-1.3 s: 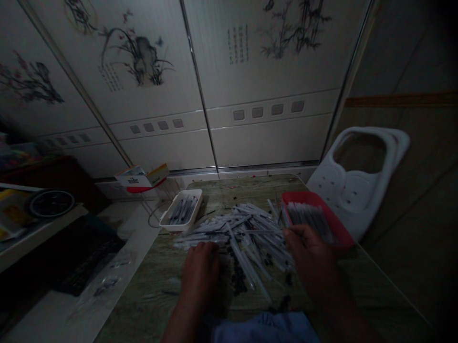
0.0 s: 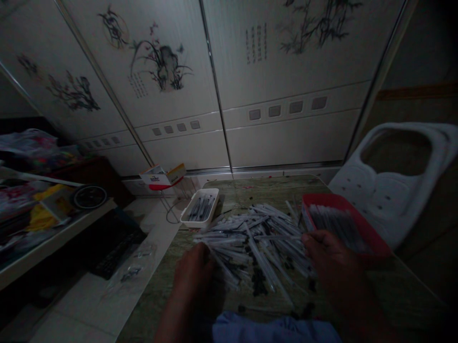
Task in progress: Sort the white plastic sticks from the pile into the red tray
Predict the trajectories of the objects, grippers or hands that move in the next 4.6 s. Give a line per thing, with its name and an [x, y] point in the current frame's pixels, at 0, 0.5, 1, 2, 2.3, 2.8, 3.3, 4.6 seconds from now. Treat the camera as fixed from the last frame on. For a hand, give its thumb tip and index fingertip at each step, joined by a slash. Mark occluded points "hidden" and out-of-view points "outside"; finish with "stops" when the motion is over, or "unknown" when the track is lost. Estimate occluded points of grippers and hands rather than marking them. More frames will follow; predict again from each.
translucent white pen barrel: [285, 238] [278, 241] [269, 243] [263, 252] [263, 252] [264, 250] [344, 220] hidden
left hand: [210, 260]/[209, 258] [219, 242]/[218, 237] [233, 245]/[232, 240] [245, 242]/[246, 238] [246, 242]/[247, 237] [248, 241]/[244, 231] [239, 235]/[233, 228] [222, 233]/[221, 229]
right hand: [305, 236]/[304, 243] [301, 238]/[298, 245] [294, 241]/[292, 250] [276, 259]/[270, 261] [276, 260]/[270, 262] [280, 254]/[271, 253] [344, 227]/[336, 217] [303, 250]/[299, 252]

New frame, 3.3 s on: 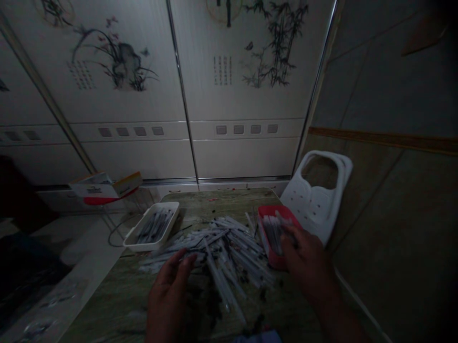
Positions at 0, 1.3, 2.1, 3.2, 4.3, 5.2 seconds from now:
translucent white pen barrel: hidden hidden [207, 262] [199, 273] [198, 274] [201, 248]
left hand: [192, 257]/[187, 250] [173, 258]/[174, 253] [206, 266]/[210, 263] [200, 263]/[205, 267] [199, 260]/[204, 262] [200, 266]/[204, 254]
right hand: [284, 238]/[280, 229] [253, 264]/[251, 267] [237, 300]/[240, 305] [255, 297]/[255, 299] [231, 265]/[235, 263] [257, 255]/[260, 268]

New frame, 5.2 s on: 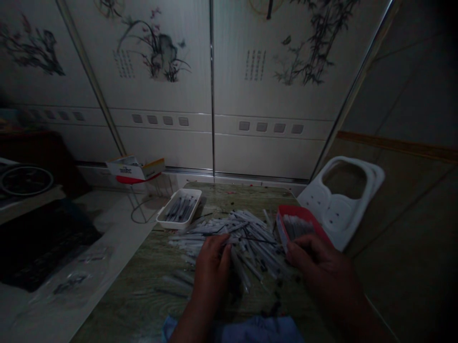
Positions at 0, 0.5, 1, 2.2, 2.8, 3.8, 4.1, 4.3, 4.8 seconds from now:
translucent white pen barrel: [229, 232] [226, 240] [229, 247] [236, 246] [246, 251] [250, 254] stops
left hand: [229, 246]/[231, 237] [231, 249]/[235, 238] [235, 251]/[240, 240] [238, 251]/[243, 240] [243, 256]/[249, 246] [247, 259]/[253, 250] stops
right hand: [290, 244]/[290, 256] [285, 246]/[285, 257] [290, 244]/[292, 259] [293, 309]/[283, 307] [270, 264]/[268, 263] [263, 261]/[261, 262] [264, 261]/[261, 262] [263, 261]/[260, 262] [260, 259]/[260, 263]

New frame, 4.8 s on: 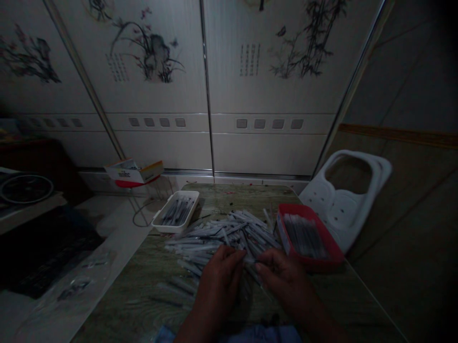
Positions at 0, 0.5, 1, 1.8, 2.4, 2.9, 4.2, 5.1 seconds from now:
left hand: [242, 264]/[249, 255] [241, 265]/[250, 255] [241, 265]/[250, 256] [240, 254]/[242, 254] [230, 248]/[233, 252] [231, 249]/[234, 250] [229, 247]/[236, 251] [235, 252]/[242, 254]

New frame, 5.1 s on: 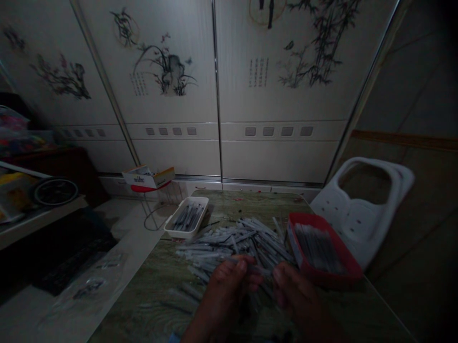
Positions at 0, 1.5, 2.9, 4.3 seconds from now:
translucent white pen barrel: [261, 272] [264, 256] [266, 262] [262, 265]
left hand: [246, 260]/[253, 262] [236, 261]/[235, 258] [199, 291]/[198, 289] [216, 263]/[215, 257]
right hand: [275, 270]/[277, 292] [290, 258]/[287, 269] [292, 260]/[289, 273] [286, 261]/[283, 275]

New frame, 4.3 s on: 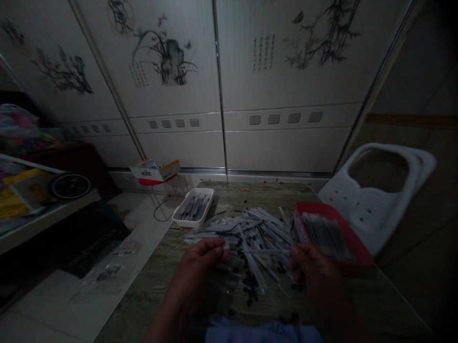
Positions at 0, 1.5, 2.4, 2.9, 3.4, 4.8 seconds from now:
translucent white pen barrel: [269, 252] [262, 248] [258, 259] [259, 259] [261, 262] [339, 233]
left hand: [223, 249]/[222, 243] [231, 243]/[227, 243] [239, 243]/[239, 242] [242, 246]/[242, 245] [246, 248]/[244, 246] [223, 236]/[220, 232]
right hand: [293, 247]/[290, 261] [293, 248]/[285, 253] [269, 267]/[262, 263] [271, 269]/[260, 266] [271, 269]/[262, 269] [336, 240]/[334, 231]

